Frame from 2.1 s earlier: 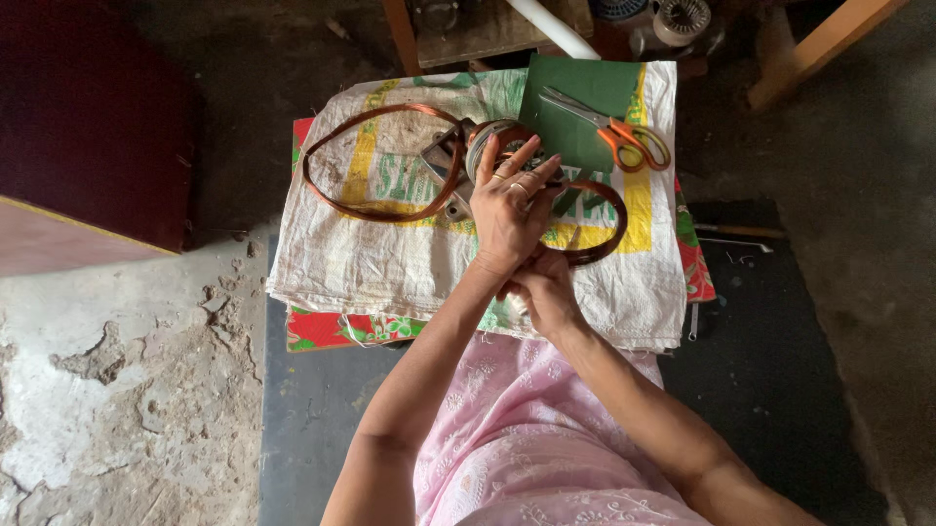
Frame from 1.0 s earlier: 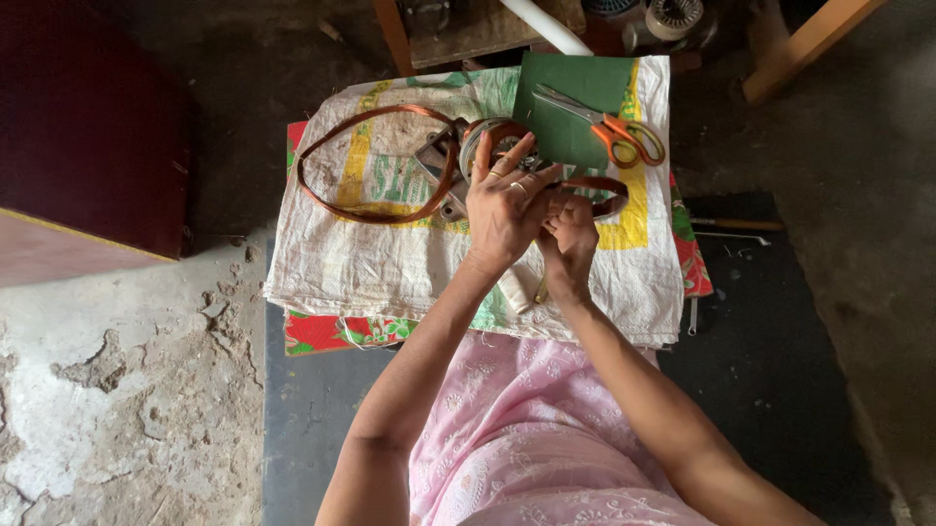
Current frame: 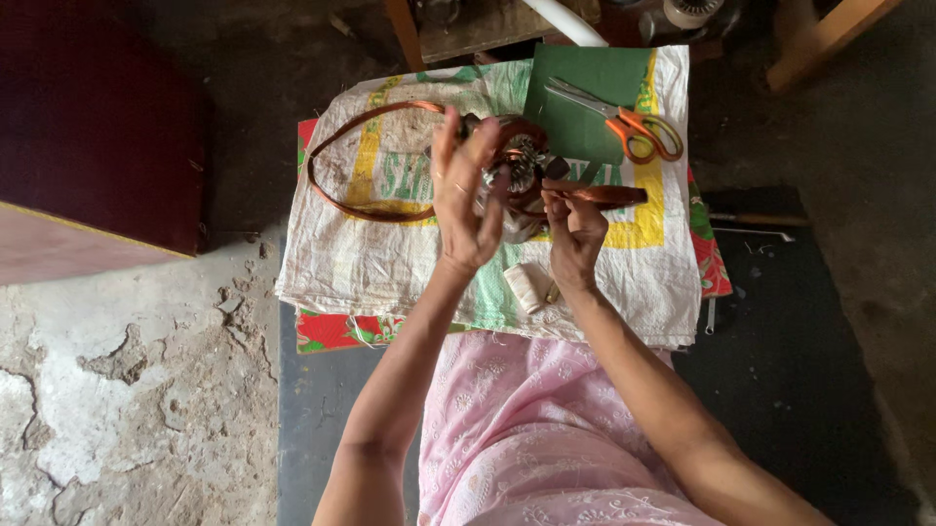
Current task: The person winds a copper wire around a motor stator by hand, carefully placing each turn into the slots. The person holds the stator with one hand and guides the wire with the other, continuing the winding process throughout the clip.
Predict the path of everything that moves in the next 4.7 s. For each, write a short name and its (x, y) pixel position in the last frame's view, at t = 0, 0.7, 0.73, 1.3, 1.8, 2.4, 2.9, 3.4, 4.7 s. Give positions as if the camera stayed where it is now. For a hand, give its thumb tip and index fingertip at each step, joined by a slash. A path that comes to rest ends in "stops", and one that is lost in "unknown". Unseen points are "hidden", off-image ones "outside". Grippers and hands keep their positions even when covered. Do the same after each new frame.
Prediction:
thick copper wire coil: (600, 196) (602, 194) (602, 194) (609, 183) (609, 185) (606, 189) (607, 187) (631, 171) (613, 137)
left hand: (511, 174)/(493, 119) (533, 218)/(488, 111) (534, 218)/(488, 111) (541, 213)/(489, 119) (530, 183)/(489, 121) (529, 152)/(497, 109) (525, 161)/(539, 111) (516, 158)/(517, 78) (494, 172)/(479, 113)
right hand: (550, 204)/(552, 187) (549, 199)/(551, 183) (550, 199)/(550, 182) (566, 194)/(549, 177) (564, 197)/(547, 184) (560, 199)/(543, 188) (560, 199)/(542, 190) (568, 185)/(552, 173) (543, 169)/(538, 158)

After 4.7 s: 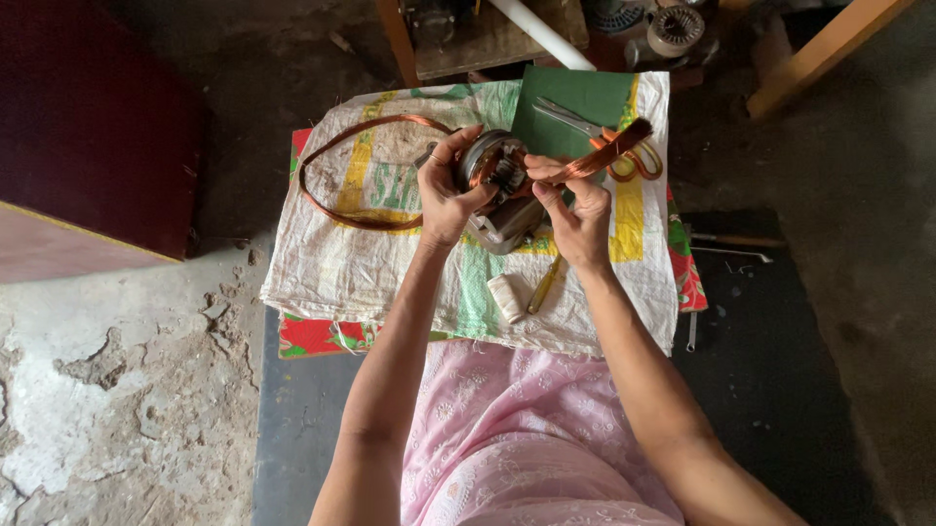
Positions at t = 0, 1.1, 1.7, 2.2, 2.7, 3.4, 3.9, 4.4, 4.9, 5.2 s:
thick copper wire coil: (603, 155) (594, 143) (596, 144) (597, 154) (583, 156) (573, 157) (583, 140) stops
left hand: (489, 186)/(477, 130) (491, 182)/(484, 127) (488, 186)/(484, 129) (488, 184)/(480, 127) (490, 186)/(478, 126) (490, 187)/(476, 125) (489, 195)/(475, 133) (477, 200)/(466, 128) (482, 200)/(472, 126) (486, 208)/(460, 123)
right hand: (536, 184)/(532, 174) (528, 186)/(553, 145) (551, 167)/(545, 160) (583, 172)/(552, 160) (534, 197)/(522, 191) (525, 201)/(517, 189) (557, 172)/(541, 179) (559, 181)/(541, 179) (567, 172)/(549, 178) (562, 173)/(545, 177)

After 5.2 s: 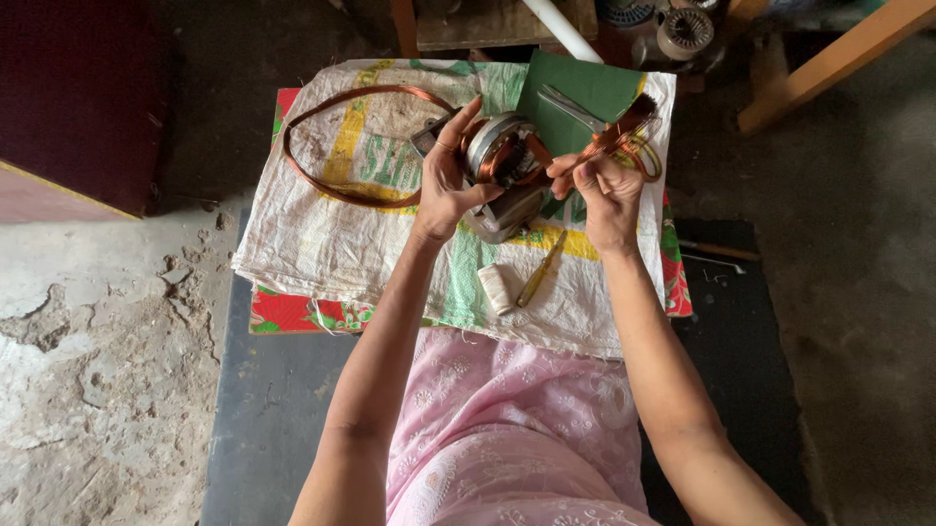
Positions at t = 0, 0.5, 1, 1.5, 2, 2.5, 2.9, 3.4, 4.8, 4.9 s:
motor stator in metal housing: (502, 159) (500, 163) (500, 163) (500, 163) (503, 197) (515, 197) (512, 193) (509, 191) (509, 177) (509, 176)
thick copper wire coil: (610, 137) (612, 144) (612, 146) (608, 143) (590, 151) (596, 159) (598, 157) (592, 160) (581, 158) (582, 156)
left hand: (496, 196)/(476, 101) (480, 215)/(435, 127) (504, 219)/(495, 186) (598, 176)/(609, 88) (564, 158)/(586, 115) (574, 172)/(593, 129) (569, 169)/(592, 117) (556, 179)/(586, 126) (523, 103)/(485, 59) (526, 104)/(484, 59)
right hand: (580, 167)/(561, 170) (562, 182)/(549, 178) (556, 189)/(549, 184) (547, 194)/(548, 184) (537, 199)/(541, 191) (523, 198)/(535, 193) (532, 193)/(552, 184) (533, 194)/(538, 192) stops

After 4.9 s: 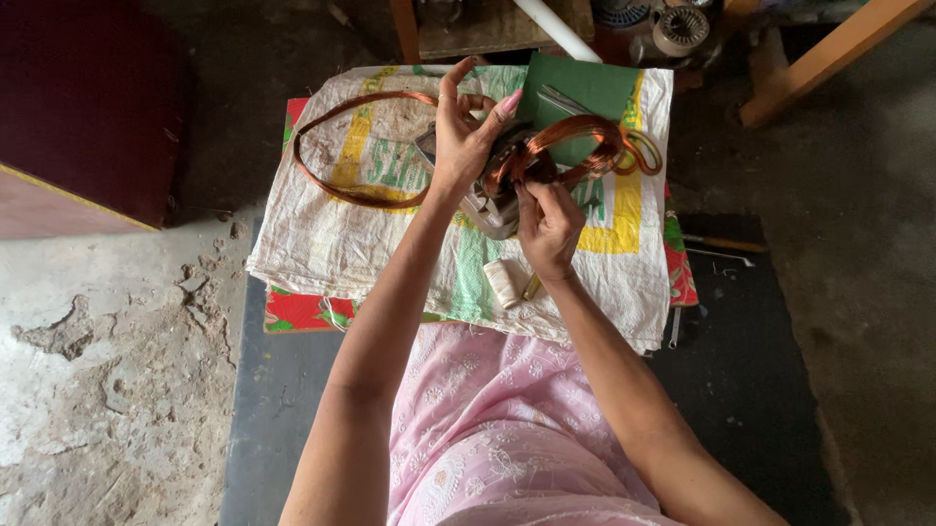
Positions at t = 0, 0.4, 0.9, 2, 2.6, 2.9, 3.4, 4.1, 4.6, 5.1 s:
thick copper wire coil: (569, 149) (573, 148) (571, 133) (555, 130) (554, 133) (556, 135) (556, 138) (555, 143) stops
left hand: (513, 101)/(472, 61) (512, 98)/(465, 54) (489, 90)/(449, 58) (480, 95)/(435, 68) (458, 105)/(460, 102) (466, 149)/(475, 128) (471, 152)/(482, 133) (479, 161)/(494, 150) stops

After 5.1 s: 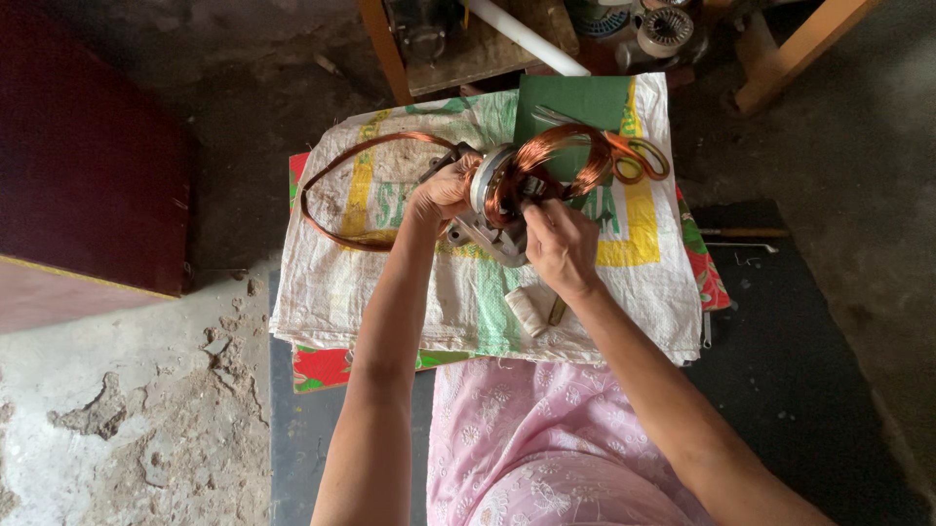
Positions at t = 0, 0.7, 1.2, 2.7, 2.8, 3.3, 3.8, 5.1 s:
thick copper wire coil: (559, 162) (559, 167) (557, 169) (559, 171) (559, 171) (545, 179) (538, 184) (553, 181)
left hand: (483, 182)/(496, 172) (479, 180)/(499, 169) (488, 183)/(509, 169) (497, 194)/(512, 176) (498, 194)/(513, 174) (498, 195)/(512, 176) (471, 188)/(512, 183) (480, 187)/(480, 174)
right hand: (528, 204)/(523, 204) (537, 217)/(527, 212) (539, 222)/(527, 212) (541, 222)/(531, 218) (538, 220)/(531, 218) (543, 163)/(536, 139) (539, 187)/(539, 175) (522, 233)/(525, 210)

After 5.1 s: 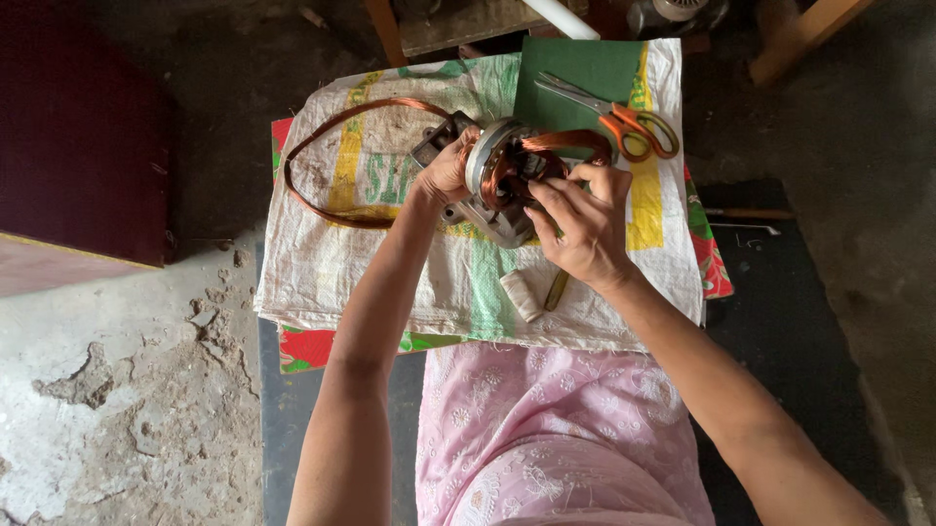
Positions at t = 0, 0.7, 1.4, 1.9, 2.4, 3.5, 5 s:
left hand: (484, 156)/(484, 141) (479, 153)/(485, 144) (488, 151)/(487, 141) (485, 151)/(488, 143) (490, 158)/(489, 145) (479, 152)/(498, 159) (473, 161)/(491, 151)
right hand: (529, 211)/(534, 186) (525, 198)/(533, 193) (519, 204)/(531, 195) (533, 191)/(536, 188) (528, 194)/(534, 194) (527, 199)/(529, 194) (519, 194)/(528, 194)

